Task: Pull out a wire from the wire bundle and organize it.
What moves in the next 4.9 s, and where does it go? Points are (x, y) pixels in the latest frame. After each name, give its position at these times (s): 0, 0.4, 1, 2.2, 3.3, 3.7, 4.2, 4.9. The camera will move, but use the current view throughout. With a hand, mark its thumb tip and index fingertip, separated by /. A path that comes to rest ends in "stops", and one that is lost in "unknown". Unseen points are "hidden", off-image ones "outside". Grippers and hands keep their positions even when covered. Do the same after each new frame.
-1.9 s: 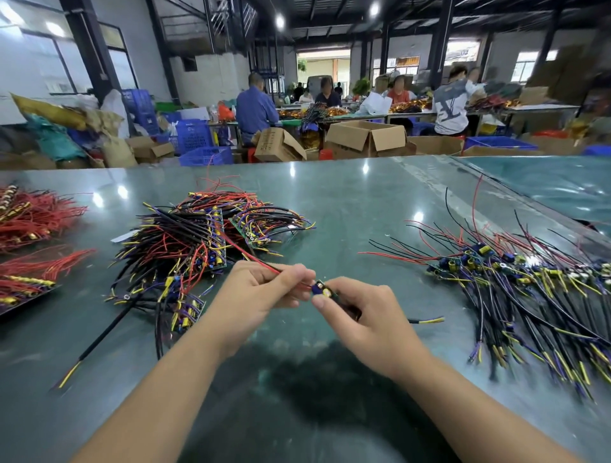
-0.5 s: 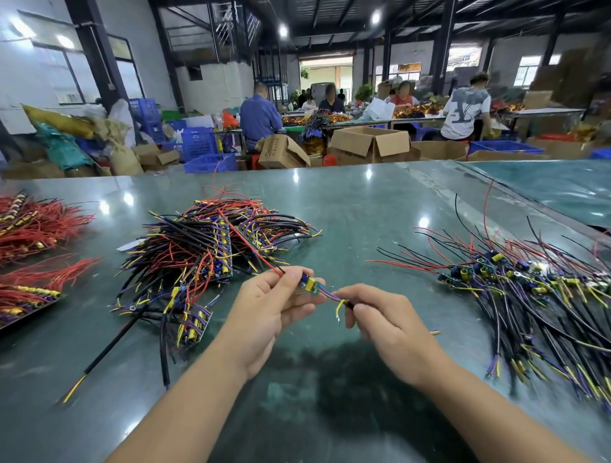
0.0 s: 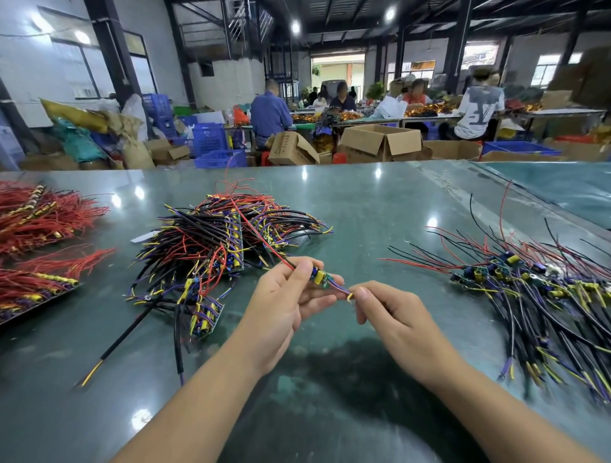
small circuit board with wires: (320, 277) (320, 280) (321, 285) (311, 290) (301, 278) (297, 276) (298, 270) (263, 254)
left hand: (309, 261)/(321, 266) (310, 263)/(329, 265) (352, 293)/(345, 276) (337, 295)/(332, 286) (322, 275)/(320, 276) (312, 272)/(311, 270) (309, 268)/(312, 265) (273, 244)/(273, 244)
right hand: (352, 287)/(349, 318) (355, 294)/(347, 313) (357, 287)/(355, 312) (345, 295)/(350, 311) (379, 272)/(406, 308) (381, 264)/(421, 304) (397, 241)/(406, 305) (414, 258)/(414, 268)

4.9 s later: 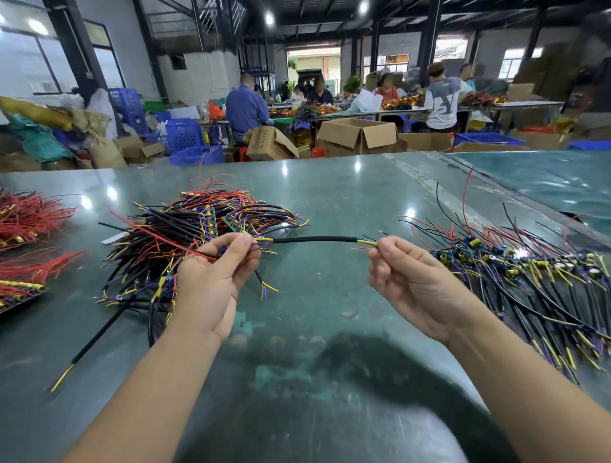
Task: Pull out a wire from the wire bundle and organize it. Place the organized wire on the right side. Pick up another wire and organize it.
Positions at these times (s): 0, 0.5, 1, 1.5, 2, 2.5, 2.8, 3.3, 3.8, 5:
small circuit board with wires: (234, 246) (241, 247) (324, 224) (549, 254) hidden hidden hidden hidden hidden hidden
small circuit board with wires: (169, 284) (169, 284) (169, 284) (169, 284) (169, 284) (160, 282) (205, 233) (329, 278) (330, 276) (322, 286)
small circuit board with wires: (161, 283) (161, 283) (161, 283) (161, 283) (161, 283) (150, 282) (194, 238) (320, 281) (322, 279) (312, 289)
left hand: (245, 237)/(244, 237) (256, 241)/(257, 239) (308, 269)/(304, 249) (299, 269)/(308, 255) (248, 245)/(278, 234) (166, 287)/(178, 273) (201, 240)/(215, 216) (316, 288)/(320, 263) (289, 260)/(296, 275) (318, 299)/(319, 287)
right hand: (380, 244)/(379, 253) (390, 237)/(388, 205) (363, 242)/(354, 242) (527, 254)/(532, 251) (348, 286)/(337, 283) (334, 295)/(322, 297) (334, 293)/(319, 295) (332, 264)/(318, 281) (332, 275)/(334, 271) (325, 290)/(318, 291)

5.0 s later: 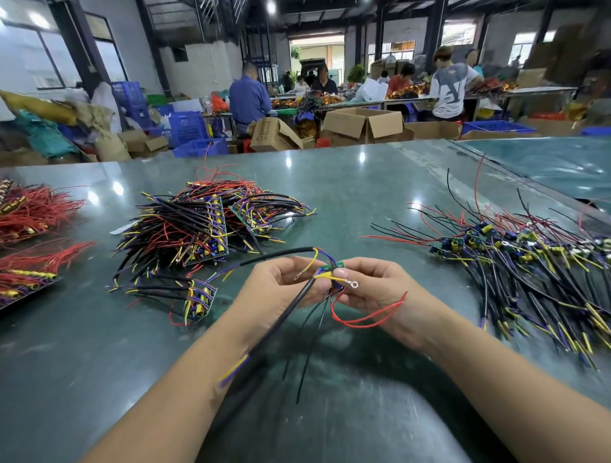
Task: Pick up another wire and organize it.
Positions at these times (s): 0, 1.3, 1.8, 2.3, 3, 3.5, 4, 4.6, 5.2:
small circuit board with wires: (335, 272) (336, 280) (341, 284) (341, 280) (340, 291) (341, 293) (347, 275) (394, 234) (371, 254)
small circuit board with wires: (325, 275) (326, 280) (328, 284) (329, 280) (327, 290) (329, 289) (323, 275) (267, 262) (267, 267)
left hand: (330, 285)/(331, 273) (335, 294)/(335, 286) (340, 296)/(347, 282) (336, 290)/(341, 282) (335, 300)/(345, 286) (336, 303)/(344, 288) (333, 285)/(332, 273) (254, 258)/(256, 243) (273, 235)/(286, 226)
right hand: (338, 276)/(330, 277) (338, 287)/(331, 280) (342, 292)/(332, 288) (336, 292)/(332, 285) (340, 301)/(333, 294) (346, 301)/(337, 296) (347, 278)/(334, 275) (392, 229)/(393, 228) (365, 255)/(360, 243)

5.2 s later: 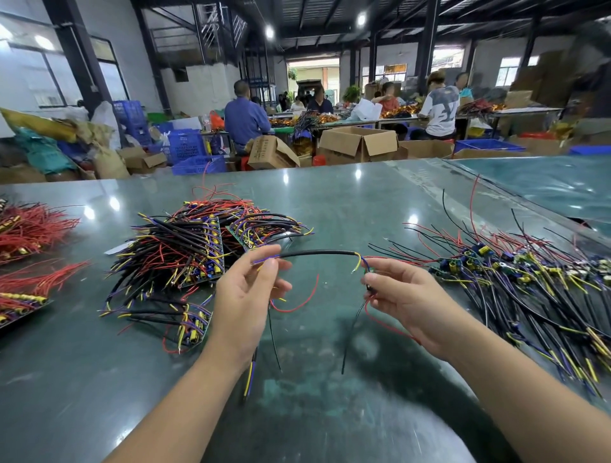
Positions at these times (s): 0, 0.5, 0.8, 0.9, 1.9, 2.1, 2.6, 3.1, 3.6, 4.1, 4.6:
small circuit board with wires: (368, 279) (325, 266) (357, 279) (369, 290) (302, 295) (312, 288) (313, 294) (305, 306) (323, 295) (325, 295) (314, 319)
left hand: (270, 259)/(283, 250) (247, 245)/(259, 238) (331, 289)/(344, 277) (345, 312)/(360, 299) (311, 279)/(318, 278) (309, 274)/(323, 267) (308, 278)/(328, 272) (270, 256)/(290, 271) (282, 258)/(293, 263) (271, 262)/(279, 253) (268, 262)/(268, 261)
right hand: (363, 278)/(358, 265) (356, 283)/(345, 281) (368, 258)/(337, 265) (375, 256)/(349, 255) (322, 323)/(354, 344) (329, 324)/(341, 346) (312, 301)/(315, 329) (312, 304)/(330, 365) (331, 293)/(342, 342) (331, 296)/(342, 346) (317, 325)/(333, 364)

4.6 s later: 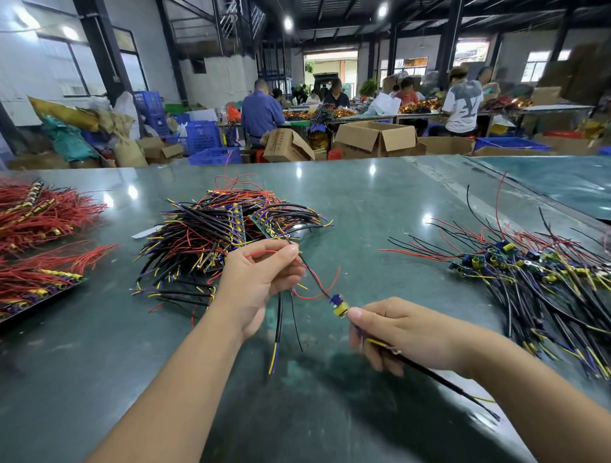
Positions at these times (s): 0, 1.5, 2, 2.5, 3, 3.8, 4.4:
small circuit board with wires: (339, 305) (358, 340) (372, 361) (370, 371) (387, 371) (344, 297) (326, 272)
left hand: (295, 249)/(296, 248) (303, 249)/(320, 266) (298, 249)/(325, 271) (315, 260)/(327, 277) (315, 258)/(331, 280) (325, 261)/(334, 268) (304, 242)/(313, 249)
right hand: (343, 311)/(356, 349) (335, 319)/(336, 335) (342, 340)/(348, 360) (339, 354)/(347, 373) (354, 356)/(363, 375) (375, 271)/(334, 286) (353, 301)/(338, 316)

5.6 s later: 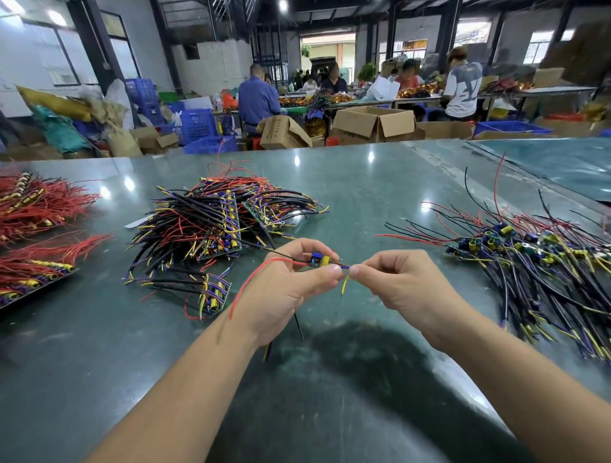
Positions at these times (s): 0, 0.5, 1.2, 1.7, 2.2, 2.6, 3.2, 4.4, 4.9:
small circuit board with wires: (319, 261) (318, 271) (310, 262) (316, 270) (320, 273) (319, 263) (288, 254) (264, 247) (293, 252)
left hand: (349, 277)/(339, 255) (336, 283)/(331, 268) (321, 270)/(318, 256) (334, 285)/(330, 270) (335, 286)/(330, 271) (332, 272)/(329, 260) (307, 261)/(300, 246) (279, 247)/(272, 238) (312, 261)/(305, 247)
right hand: (348, 267)/(355, 285) (348, 273)/(355, 292) (347, 271)/(350, 283) (348, 288)/(362, 293) (350, 277)/(359, 288) (346, 271)/(350, 288) (356, 270)/(373, 292) (362, 259)/(384, 282) (348, 269)/(345, 234)

